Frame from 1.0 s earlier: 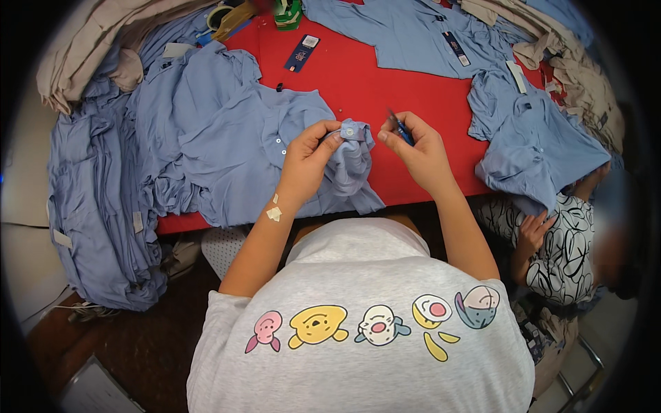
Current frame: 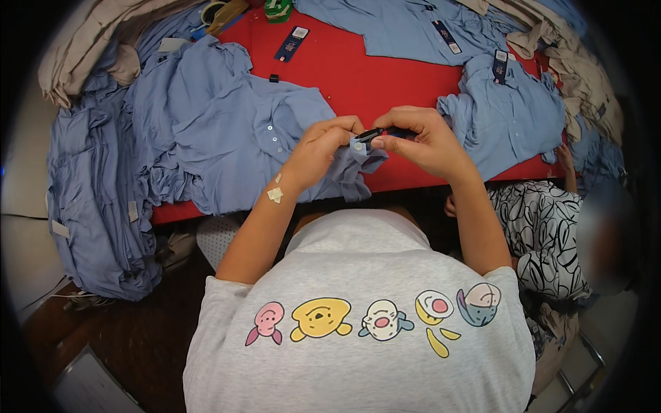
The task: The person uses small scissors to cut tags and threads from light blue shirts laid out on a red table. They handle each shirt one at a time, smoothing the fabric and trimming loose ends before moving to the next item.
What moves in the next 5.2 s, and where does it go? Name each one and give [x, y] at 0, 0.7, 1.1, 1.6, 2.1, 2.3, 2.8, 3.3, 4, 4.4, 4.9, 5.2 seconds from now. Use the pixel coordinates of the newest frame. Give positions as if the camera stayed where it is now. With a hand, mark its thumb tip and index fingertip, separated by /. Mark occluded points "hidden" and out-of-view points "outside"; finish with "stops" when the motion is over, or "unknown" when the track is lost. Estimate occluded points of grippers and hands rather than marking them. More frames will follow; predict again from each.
small black and blue thread snips: [384, 132] [393, 132] [391, 132] [390, 115] [351, 121] [332, 127] [317, 126] [311, 127] [395, 171] [445, 193] [460, 186] [453, 159]
light blue buttoned shirt: [253, 142] [260, 143] [256, 143] [245, 148] [233, 149] [229, 149] [217, 151] [216, 138] [264, 122] [303, 136] [310, 136] [286, 128]
left hand: [348, 138]/[356, 149] [355, 139]/[359, 150] [357, 142]/[359, 156] [330, 128]/[345, 141] [300, 117]/[315, 125] [294, 121]/[307, 125] [289, 136]/[292, 130] [282, 132]/[282, 130] [315, 119]/[320, 120] [346, 158]/[346, 160] [330, 150]/[330, 153] [296, 135]/[302, 137]
right hand: [377, 147]/[376, 136] [388, 146]/[386, 136] [385, 149]/[379, 141] [370, 124]/[372, 121] [334, 130]/[338, 129] [323, 136]/[330, 135] [309, 140]/[319, 134] [297, 135]/[312, 131] [376, 177]/[381, 164] [439, 196]/[447, 190] [448, 189]/[451, 183] [444, 154]/[439, 159]

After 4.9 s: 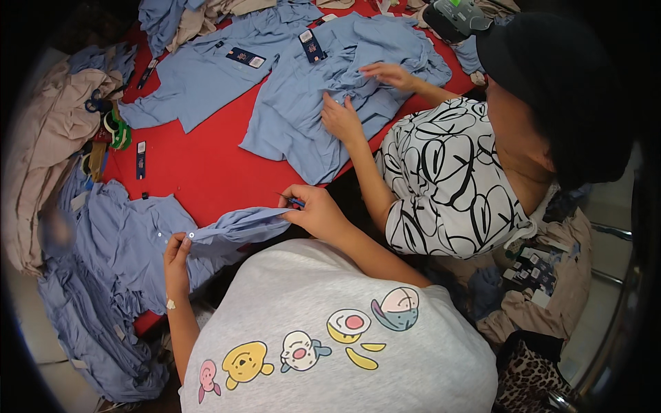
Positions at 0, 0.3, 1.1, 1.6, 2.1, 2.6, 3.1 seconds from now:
small black and blue thread snips: [295, 202] [259, 192] [160, 211] [177, 219] [313, 80] [333, 78] [242, 153]
light blue buttoned shirt: [153, 249] [141, 251] [123, 260] [125, 256] [148, 240] [151, 246] [152, 247]
left hand: [187, 239]/[190, 239] [161, 242]/[167, 240] [135, 267]/[141, 272] [142, 256]/[147, 262] [172, 242]/[174, 249] [171, 244]/[172, 246] [162, 242]/[167, 241]
right hand: [283, 215]/[285, 207] [243, 197]/[250, 200] [145, 213]/[161, 222] [162, 218]/[178, 224] [312, 91]/[316, 88] [330, 80]/[337, 83] [241, 155]/[243, 154]

